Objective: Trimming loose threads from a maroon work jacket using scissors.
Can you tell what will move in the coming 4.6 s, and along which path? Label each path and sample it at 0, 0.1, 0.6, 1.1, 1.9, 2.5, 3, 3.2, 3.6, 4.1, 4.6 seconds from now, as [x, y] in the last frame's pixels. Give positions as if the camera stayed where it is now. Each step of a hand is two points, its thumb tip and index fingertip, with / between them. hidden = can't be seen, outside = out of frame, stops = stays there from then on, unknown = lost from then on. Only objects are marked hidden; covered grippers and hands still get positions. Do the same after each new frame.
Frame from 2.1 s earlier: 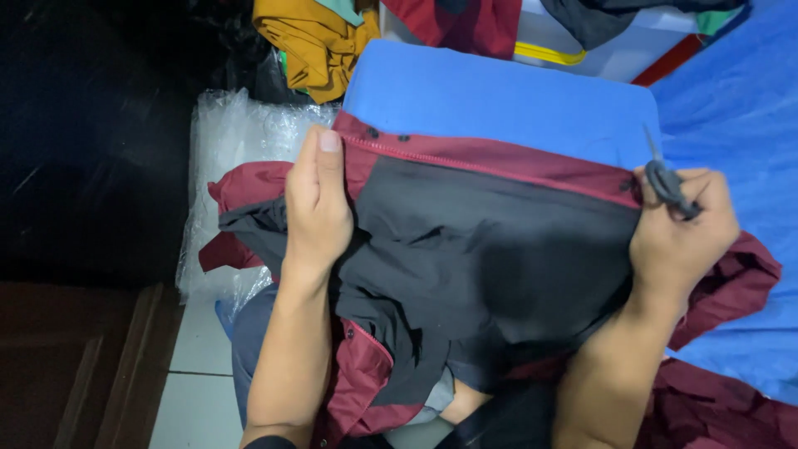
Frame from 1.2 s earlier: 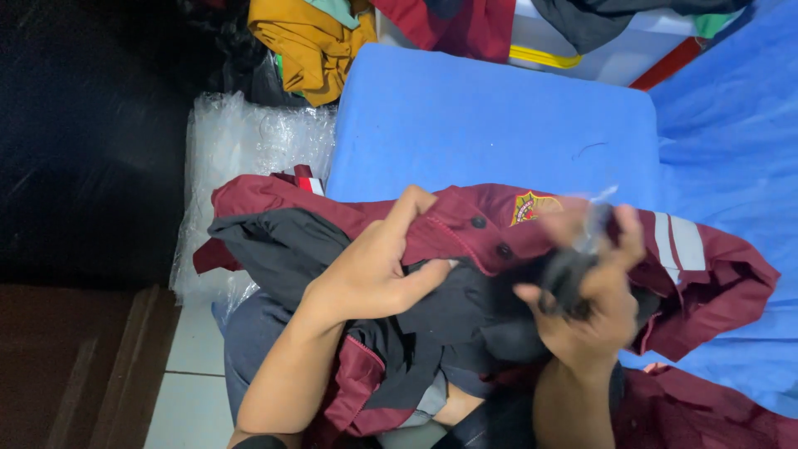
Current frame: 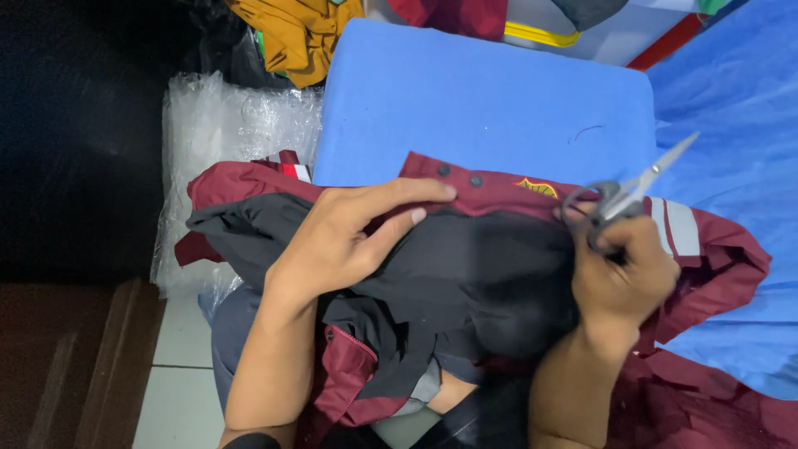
black-handled scissors: [620, 201] [622, 178] [566, 200] [602, 194] [637, 182] [629, 182] [613, 187] stops
left hand: [417, 212]/[447, 195] [424, 212]/[428, 208] [414, 186]/[413, 175] [412, 179]/[404, 167] [400, 169]/[416, 134] [425, 190]/[410, 181] [461, 215]/[461, 176] [471, 227]/[474, 217] [461, 252]/[449, 257] [475, 245]/[472, 223] [433, 207]/[436, 228]
right hand: [578, 205]/[599, 248] [546, 195]/[587, 220] [529, 244]/[562, 247] [593, 225]/[590, 233] [590, 191]/[622, 234] [590, 189]/[624, 228] [562, 206]/[615, 237] [563, 204]/[612, 231] [566, 207]/[614, 233] [572, 201]/[615, 233] [571, 203]/[614, 231]

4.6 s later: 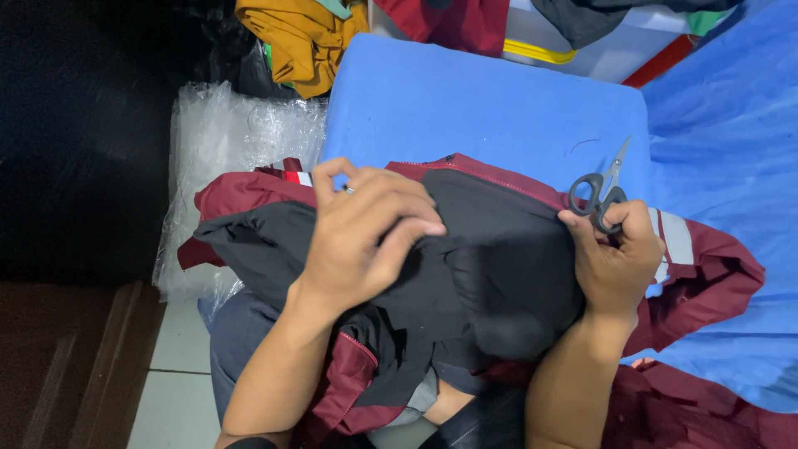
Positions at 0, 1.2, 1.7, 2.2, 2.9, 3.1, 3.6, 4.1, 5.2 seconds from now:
maroon jacket with black lining: [464, 277] [454, 264] [450, 263] [449, 249] [436, 253] [442, 261] [445, 276] [450, 278] [444, 260]
black-handled scissors: [605, 191] [584, 187] [615, 207] [638, 204] [578, 189] [570, 192] [547, 228] [566, 211] [622, 196]
left hand: [431, 208]/[433, 229] [402, 208]/[429, 138] [418, 212]/[413, 137] [347, 204]/[368, 107] [306, 192]/[272, 99] [396, 207]/[431, 198] [428, 232]/[457, 194] [429, 216]/[428, 199] [329, 141]/[330, 164]
right hand: [566, 210]/[608, 238] [541, 232]/[566, 222] [567, 233]/[607, 243] [612, 218]/[620, 234] [562, 195]/[557, 209] [556, 199]/[552, 208] [529, 270]/[563, 265] [556, 247]/[574, 238] [618, 220]/[643, 217]

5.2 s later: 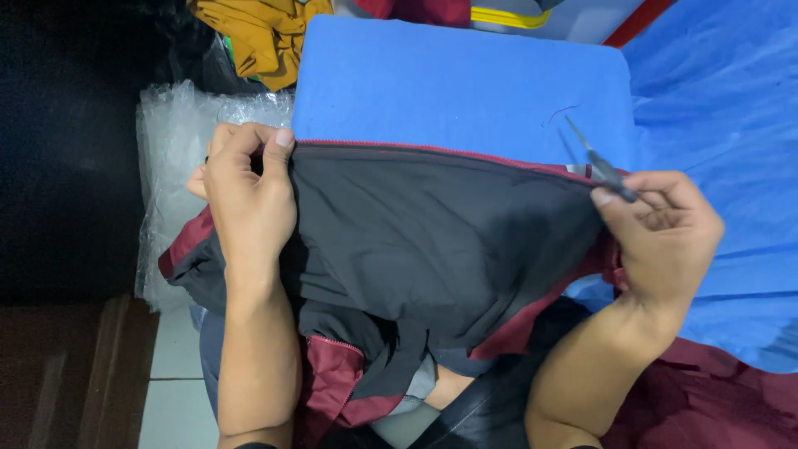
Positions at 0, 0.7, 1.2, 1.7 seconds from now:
maroon jacket with black lining: [418, 249] [405, 246] [412, 274] [410, 278]
black-handled scissors: [600, 166] [605, 170] [502, 175] [479, 170]
left hand: [283, 134]/[288, 158] [247, 134]/[255, 151] [450, 213]/[459, 183] [449, 212]/[429, 220]
right hand: [597, 192]/[623, 187] [607, 189]/[639, 173] [513, 200]/[511, 190] [550, 196]/[497, 210]

